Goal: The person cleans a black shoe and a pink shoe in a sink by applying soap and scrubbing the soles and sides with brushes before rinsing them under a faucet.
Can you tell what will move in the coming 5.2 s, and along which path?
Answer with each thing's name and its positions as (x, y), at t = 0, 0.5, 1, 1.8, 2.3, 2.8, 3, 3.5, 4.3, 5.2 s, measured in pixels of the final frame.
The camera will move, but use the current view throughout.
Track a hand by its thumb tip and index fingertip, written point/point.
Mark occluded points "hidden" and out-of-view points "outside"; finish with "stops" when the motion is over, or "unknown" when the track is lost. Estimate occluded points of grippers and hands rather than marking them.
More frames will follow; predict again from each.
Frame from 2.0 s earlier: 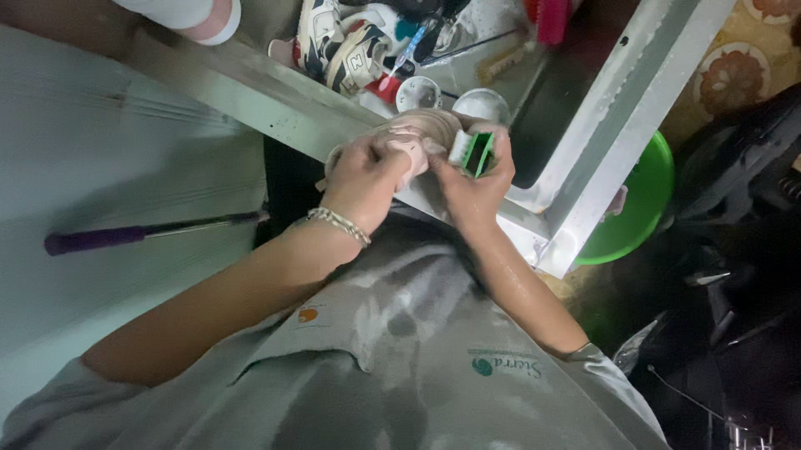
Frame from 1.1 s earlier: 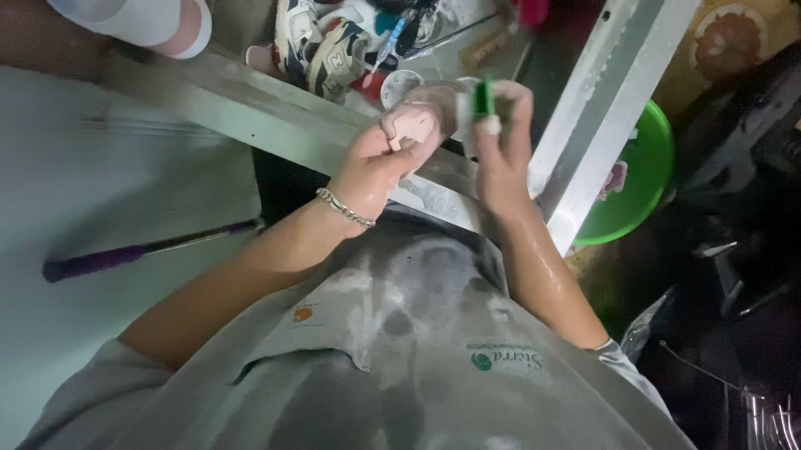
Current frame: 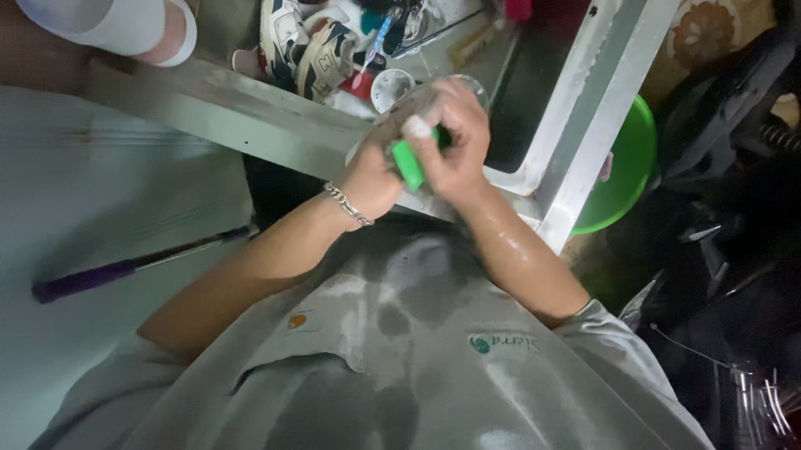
pink shoe: (403, 120) (401, 126) (418, 125) (414, 116) (423, 127) (427, 132) (428, 155) (434, 174) (441, 168) (397, 138)
green scrub brush: (413, 159) (426, 130) (460, 108) (403, 181) (476, 102) (476, 110) (452, 126) (442, 142) (477, 119) (427, 171)
left hand: (433, 146)/(447, 116) (406, 138)/(419, 122) (407, 121)/(425, 112) (397, 117)/(409, 102) (417, 118)/(425, 125) (427, 131)/(426, 155) (421, 145)/(423, 144) (436, 148)/(431, 148) (426, 149)/(440, 126) (442, 155)/(446, 138)
right hand: (422, 114)/(431, 124) (439, 89)/(451, 111) (460, 80)/(467, 99) (418, 137)/(426, 150) (493, 60)/(501, 99) (496, 69)/(501, 107) (470, 78)/(480, 106) (461, 96)/(469, 107) (493, 83)/(499, 104) (443, 116)/(458, 127)

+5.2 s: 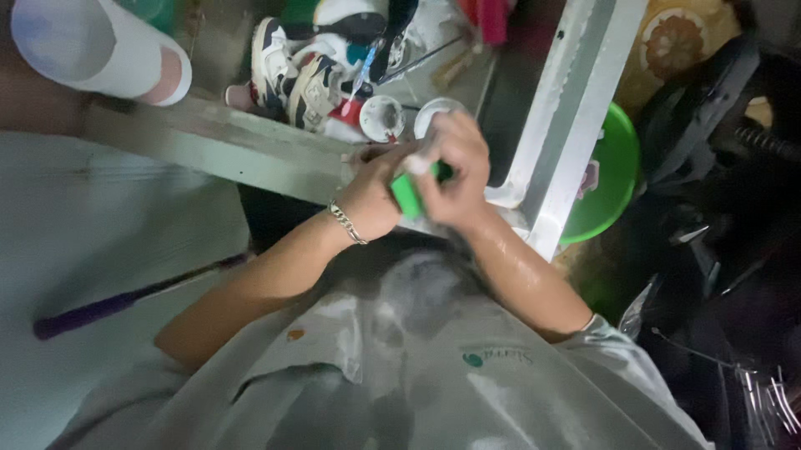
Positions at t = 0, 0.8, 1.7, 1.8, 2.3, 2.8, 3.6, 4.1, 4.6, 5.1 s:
pink shoe: (382, 160) (374, 165) (349, 172) (337, 170) (322, 169) (345, 156) (386, 177) (365, 171) (355, 165) (298, 70)
green scrub brush: (411, 190) (412, 204) (451, 98) (420, 120) (448, 116) (448, 116) (448, 116) (448, 116) (448, 116) hidden
yellow soap pump bottle: (452, 69) (452, 69) (452, 69) (452, 69) (454, 67) (456, 66) (451, 175) (424, 162) (407, 150) (402, 101)
left hand: (425, 174)/(428, 157) (424, 181)/(434, 167) (334, 177)/(365, 164) (329, 171)/(354, 162) (346, 238)/(343, 208) (354, 193)/(366, 182) (372, 199)/(361, 189) (328, 207)/(340, 203) (328, 158)/(340, 156) (274, 76)/(319, 63)
right hand: (422, 138)/(438, 147) (426, 148)/(440, 155) (462, 80)/(470, 91) (429, 100)/(439, 98) (436, 73)/(448, 61) (460, 50)/(489, 24) (429, 179)/(432, 130) (411, 169)/(415, 125) (385, 166)/(394, 139) (396, 88)/(402, 83)

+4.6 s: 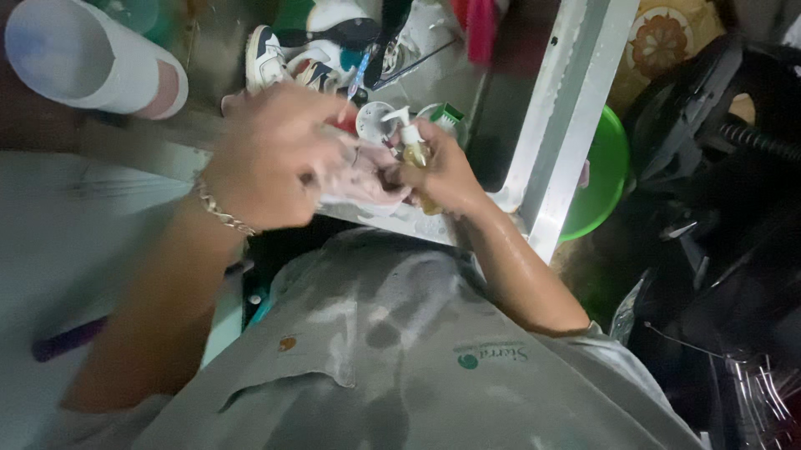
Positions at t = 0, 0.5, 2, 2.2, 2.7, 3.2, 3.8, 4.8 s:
pink shoe: (360, 172) (301, 76) (362, 70) (375, 89) (390, 97) (395, 106) (394, 105) (390, 101)
yellow soap pump bottle: (417, 160) (416, 115) hidden hidden hidden hidden hidden hidden
black long-handled brush: (387, 35) (387, 35) (425, 133) (441, 101) (429, 141) (454, 128) (448, 125) (429, 140)
left hand: (334, 165)/(346, 163) (276, 83)/(321, 69) (334, 52)/(356, 41) (367, 77)/(379, 83) (379, 73)/(383, 101) (386, 81)/(397, 101) (388, 87)/(400, 99) (381, 76)/(382, 99)
right hand: (390, 172)/(398, 145) (399, 94)/(404, 87) (423, 147)/(417, 126) (438, 123)/(440, 116) (433, 141)/(422, 133) (447, 138)/(448, 124) (446, 132)/(443, 120) (429, 149)/(426, 127)

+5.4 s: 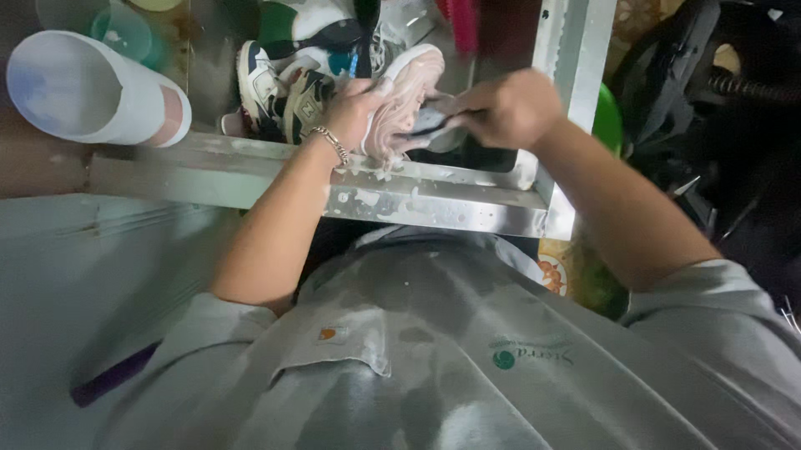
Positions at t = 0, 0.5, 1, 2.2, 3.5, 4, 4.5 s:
pink shoe: (403, 103) (399, 93) (400, 126) (398, 132) (401, 138) (396, 127) (406, 191)
black long-handled brush: (441, 121) (433, 138) (434, 168) (431, 169) (424, 172) (415, 183) (459, 194)
left hand: (389, 76)/(396, 102) (376, 76)/(386, 78) (398, 171)/(368, 132) (390, 159)/(375, 133) (395, 163)/(375, 138) (382, 145)/(366, 130) (383, 199)/(387, 169)
right hand: (450, 122)/(444, 107) (433, 147)/(427, 131) (430, 173)/(429, 166) (435, 170)/(429, 163) (428, 179)/(420, 169) (417, 183)/(419, 180) (452, 191)/(447, 186)

